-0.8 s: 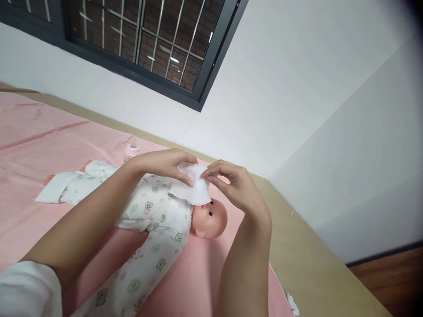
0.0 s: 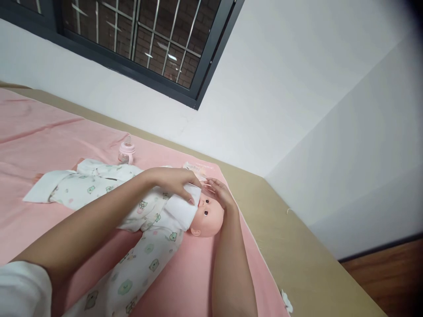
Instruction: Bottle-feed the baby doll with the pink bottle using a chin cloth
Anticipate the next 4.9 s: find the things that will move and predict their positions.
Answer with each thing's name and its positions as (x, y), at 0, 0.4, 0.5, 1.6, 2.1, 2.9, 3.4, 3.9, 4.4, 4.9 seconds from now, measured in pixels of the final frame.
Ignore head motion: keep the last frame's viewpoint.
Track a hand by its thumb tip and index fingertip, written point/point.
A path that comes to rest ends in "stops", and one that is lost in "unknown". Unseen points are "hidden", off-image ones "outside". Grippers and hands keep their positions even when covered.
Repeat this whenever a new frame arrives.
white chin cloth: (183, 207) (182, 208) (182, 208) (186, 199) (191, 202) (189, 197) (188, 201) (186, 200) (189, 196) (192, 201)
left hand: (197, 203)/(191, 199) (193, 201)/(191, 200) (192, 201)/(191, 200) (191, 191)/(198, 193) (191, 195)/(198, 200) (187, 188)/(196, 191) (189, 198)/(196, 200) (184, 194)/(193, 194) (187, 186)/(196, 189) (188, 188)/(200, 195)

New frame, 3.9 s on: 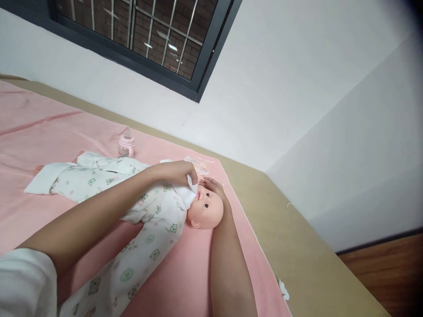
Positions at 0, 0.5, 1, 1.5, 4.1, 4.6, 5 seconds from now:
white chin cloth: (187, 194) (190, 190) (193, 195) (193, 187) (198, 163) stops
pink baby bottle: (126, 145) (126, 145) (126, 145) (126, 145) (126, 145) (127, 145) (139, 138)
left hand: (185, 187)/(194, 187) (188, 179)/(197, 182) (189, 181)/(201, 188) (191, 175)/(200, 178) (126, 150)/(130, 144) (129, 150)/(129, 141) (141, 143)/(142, 131)
right hand: (205, 180)/(205, 178) (205, 180)/(204, 179) (204, 181)/(204, 178) (221, 167)/(217, 165) (216, 178)/(225, 173) (217, 187)/(230, 182) unknown

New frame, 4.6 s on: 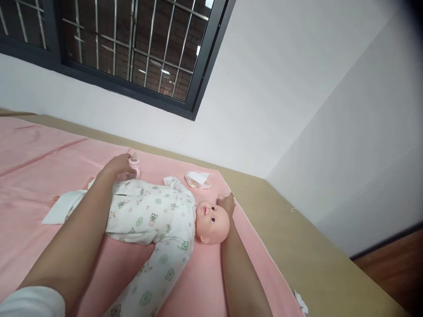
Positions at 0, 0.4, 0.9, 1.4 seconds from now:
pink baby bottle: (133, 167) (144, 161) (183, 180) (185, 180)
clear bottle cap: (223, 196) (220, 187) (209, 159) (199, 165)
left hand: (134, 172)/(133, 164) (146, 165)/(146, 154) (183, 181)/(189, 158) (187, 184)/(192, 158)

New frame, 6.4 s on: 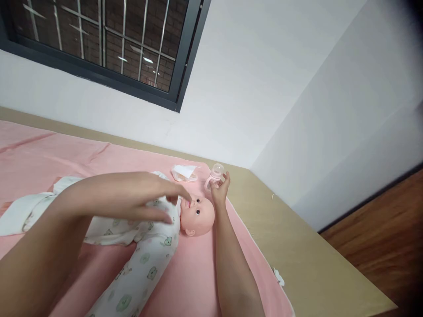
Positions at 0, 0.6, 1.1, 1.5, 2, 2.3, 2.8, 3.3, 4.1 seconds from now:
pink baby bottle: (214, 180) (195, 164) (173, 167) (169, 169) (135, 153) (126, 156) (124, 163) stops
clear bottle cap: (217, 171) (201, 148) (185, 152) (188, 163) (216, 180) (213, 188) (211, 192) stops
left hand: (172, 205)/(181, 193) (177, 169)/(176, 153) (174, 177)/(177, 160) (161, 173)/(174, 159) (131, 158)/(138, 143) (126, 162)/(128, 145) (125, 169)/(124, 158) (124, 171)/(122, 158) (119, 162)/(112, 142)
right hand: (211, 180)/(226, 171) (193, 166)/(211, 143) (178, 171)/(202, 139) (181, 167)/(197, 143) (212, 183)/(218, 171) (209, 189)/(219, 181) (214, 186)/(223, 184) (214, 186)/(223, 185) (226, 184)/(223, 182)

